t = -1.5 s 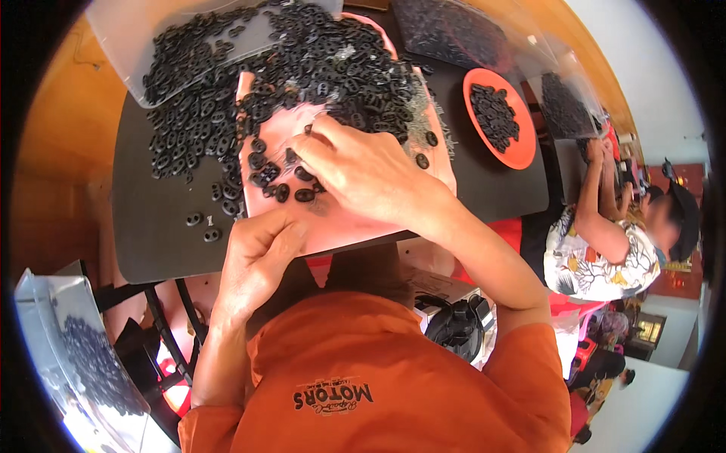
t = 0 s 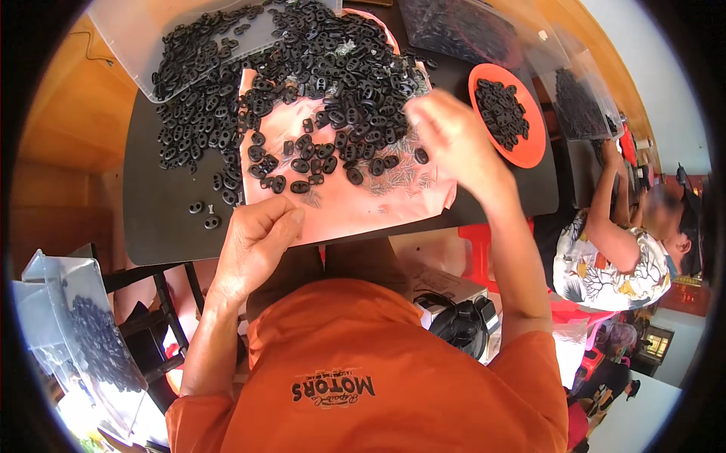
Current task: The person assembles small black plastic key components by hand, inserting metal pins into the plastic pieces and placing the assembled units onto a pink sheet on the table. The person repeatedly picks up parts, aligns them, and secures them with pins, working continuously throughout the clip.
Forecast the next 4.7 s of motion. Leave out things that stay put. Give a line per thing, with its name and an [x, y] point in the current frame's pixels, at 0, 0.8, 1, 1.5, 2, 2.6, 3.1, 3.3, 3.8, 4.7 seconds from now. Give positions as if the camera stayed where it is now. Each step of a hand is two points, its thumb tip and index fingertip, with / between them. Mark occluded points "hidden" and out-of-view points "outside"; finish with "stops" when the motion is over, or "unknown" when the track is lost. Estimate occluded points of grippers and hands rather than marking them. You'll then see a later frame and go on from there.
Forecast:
black two-hole plastic insert: hidden [316, 166] [316, 166] [316, 166] [316, 166] [316, 166] [315, 164] [315, 163] [336, 238] [337, 214]
black oval plastic shell: [355, 176] [355, 176] [355, 176] [352, 175] [360, 149] hidden hidden hidden hidden hidden
left hand: [296, 211]/[289, 237] [312, 223]/[308, 229] [316, 225]/[313, 228] [316, 219]/[322, 221] [344, 223]/[341, 222] [347, 223]/[338, 228] [347, 220]/[342, 225] [334, 213]/[330, 222] [329, 224]/[330, 255] [326, 220]/[318, 234]
right hand: [417, 119]/[416, 112] [390, 162]/[389, 154] [383, 167]/[380, 158] [364, 183]/[366, 175] [373, 150]/[378, 147] [362, 141]/[354, 135] [334, 179]/[337, 170] [338, 174]/[340, 166] [344, 250]/[352, 233] [356, 181]/[367, 175]

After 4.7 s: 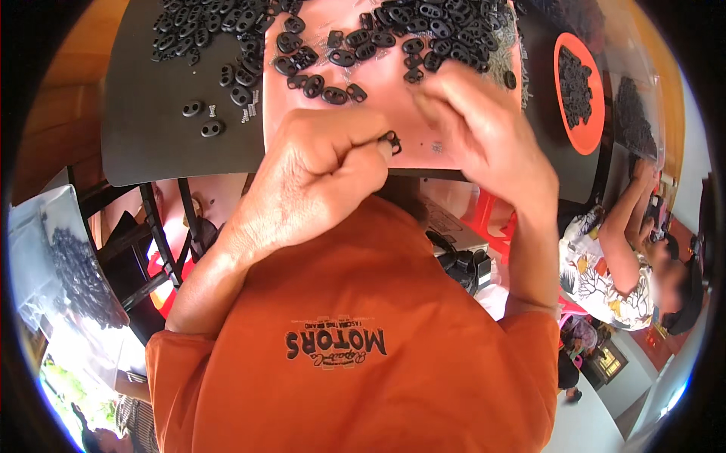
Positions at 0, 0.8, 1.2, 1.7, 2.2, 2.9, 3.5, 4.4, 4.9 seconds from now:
black two-hole plastic insert: [391, 143] [393, 137] [393, 133] [392, 134] [392, 133] [392, 100] stops
small metal spring: hidden hidden hidden hidden hidden [401, 68] [399, 82] [397, 92] hidden
left hand: [373, 147]/[357, 162] [372, 142]/[363, 154] [378, 132]/[364, 155] [379, 133]/[366, 156] [379, 133]/[368, 156] [386, 106]/[400, 104] [388, 106]/[398, 78] [380, 107]/[388, 86] [369, 103]/[381, 88]
right hand: [421, 106]/[434, 101] [468, 73]/[475, 70] [469, 77]/[466, 65] [449, 69]/[447, 67] [449, 71]/[455, 68] [415, 71]/[413, 67] [403, 63]/[411, 81] [402, 61]/[418, 86] [397, 72]/[410, 91]

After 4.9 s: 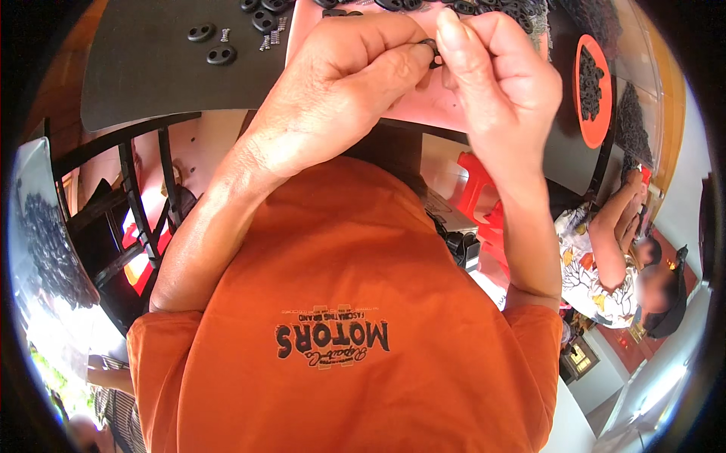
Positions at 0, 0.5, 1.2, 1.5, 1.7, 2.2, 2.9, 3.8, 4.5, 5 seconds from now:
black two-hole plastic insert: [431, 53] [436, 72] [422, 76] [419, 78] [418, 76] [421, 81] [418, 59] [401, 37] [401, 30] [420, 53]
black oval plastic shell: [385, 1] [385, 1] [385, 1] [385, 1] [385, 1] [387, 7] [457, 31] [422, 29] [419, 28] [444, 24]
small metal spring: hidden hidden hidden hidden hidden hidden [435, 51] [413, 27] [413, 21] [435, 45]
left hand: [406, 52]/[413, 42] [424, 76]/[430, 83] [418, 72]/[427, 92] [409, 79]/[412, 102] [409, 80]/[412, 104] [410, 84]/[404, 106] [404, 64]/[421, 66] [379, 31]/[394, 60] [378, 23]/[393, 49] [400, 50]/[418, 66]
right hand: [450, 22]/[456, 45] [447, 54]/[453, 72] [428, 64]/[440, 80] [429, 64]/[438, 79] [431, 64]/[436, 72] [393, 18]/outside [468, 14]/[444, 16] [459, 47]/[439, 13] [438, 38]/[453, 29] [456, 25]/[449, 14]

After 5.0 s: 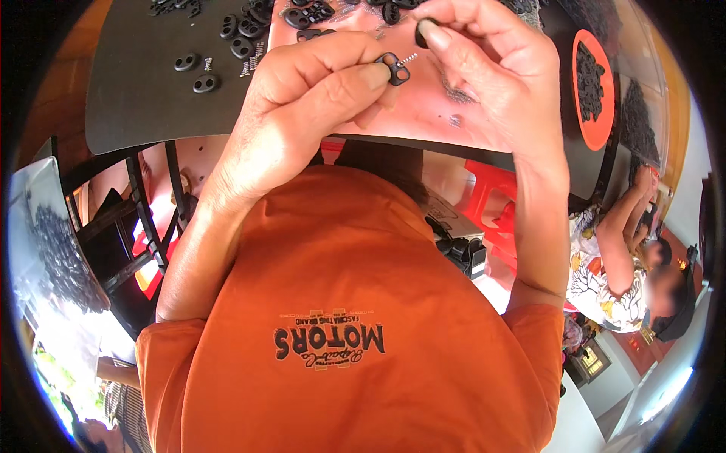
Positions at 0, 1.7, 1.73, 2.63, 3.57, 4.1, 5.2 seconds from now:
black two-hole plastic insert: [394, 69] [388, 96] [387, 96] [378, 77] [386, 85] [387, 100] [398, 91]
black oval plastic shell: [424, 33] [426, 82] [425, 82] [393, 76] [399, 90] [396, 99] [406, 92]
small metal spring: [408, 59] [405, 92] [404, 92] hidden hidden hidden hidden
left hand: [372, 69]/[394, 82] [374, 105]/[380, 115] [374, 105]/[380, 116] [371, 89]/[387, 96] [355, 78]/[372, 103] [368, 78]/[370, 114] [380, 87]/[391, 84]
right hand: [434, 34]/[427, 23] [432, 64]/[415, 70] [430, 65]/[414, 73] [390, 67]/[393, 75] [388, 105]/[391, 62] [370, 120]/[418, 91] [429, 77]/[433, 101]

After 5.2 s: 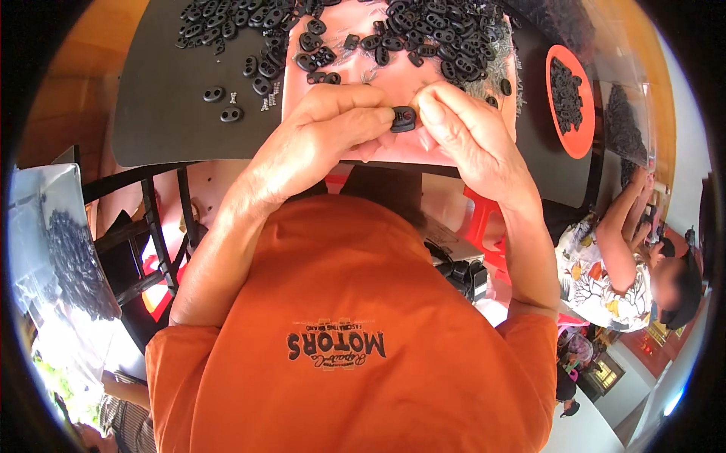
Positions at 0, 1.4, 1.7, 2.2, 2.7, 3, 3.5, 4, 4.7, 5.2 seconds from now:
black two-hole plastic insert: [415, 59] [418, 59] [416, 55] [389, 91] [391, 105] [396, 125] [395, 127] [392, 131] [391, 117] [395, 117]
left hand: [384, 115]/[392, 113] [392, 134]/[362, 156] [392, 133]/[371, 153] [391, 105]/[391, 121] [383, 116]/[379, 137] [381, 116]/[378, 135] [380, 142]/[387, 146] [378, 133]/[379, 140] [388, 122]/[386, 130] [391, 123]/[389, 133]
right hand: [422, 104]/[427, 124] [433, 61]/[433, 56] [428, 63]/[433, 57] [398, 83]/[397, 86] [402, 102]/[404, 101] [404, 133]/[413, 135] [400, 134]/[416, 142] [386, 59]/[378, 47] [382, 30]/[378, 18] [375, 19]/[378, 11]

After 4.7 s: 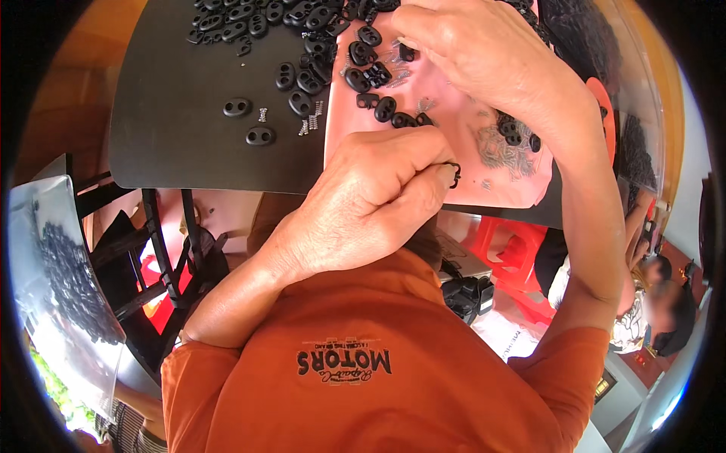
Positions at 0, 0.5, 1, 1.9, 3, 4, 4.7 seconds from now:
black two-hole plastic insert: [454, 174] [456, 170] [451, 172] [450, 162] [454, 149] [452, 160] [447, 184]
small metal spring: hidden hidden hidden [430, 51] [468, 151] [462, 158] hidden
left hand: [442, 171]/[437, 178] [444, 171]/[437, 180] [437, 172]/[436, 184] [436, 164]/[440, 171] [448, 156]/[454, 146] [445, 167]/[436, 181] [435, 181]/[426, 197]
right hand: [435, 53]/[432, 38] [433, 41]/[435, 30] [429, 33]/[444, 34] [454, 51]/[446, 50] [476, 135]/[445, 100] [469, 154]/[472, 153] [452, 180]/[462, 184]

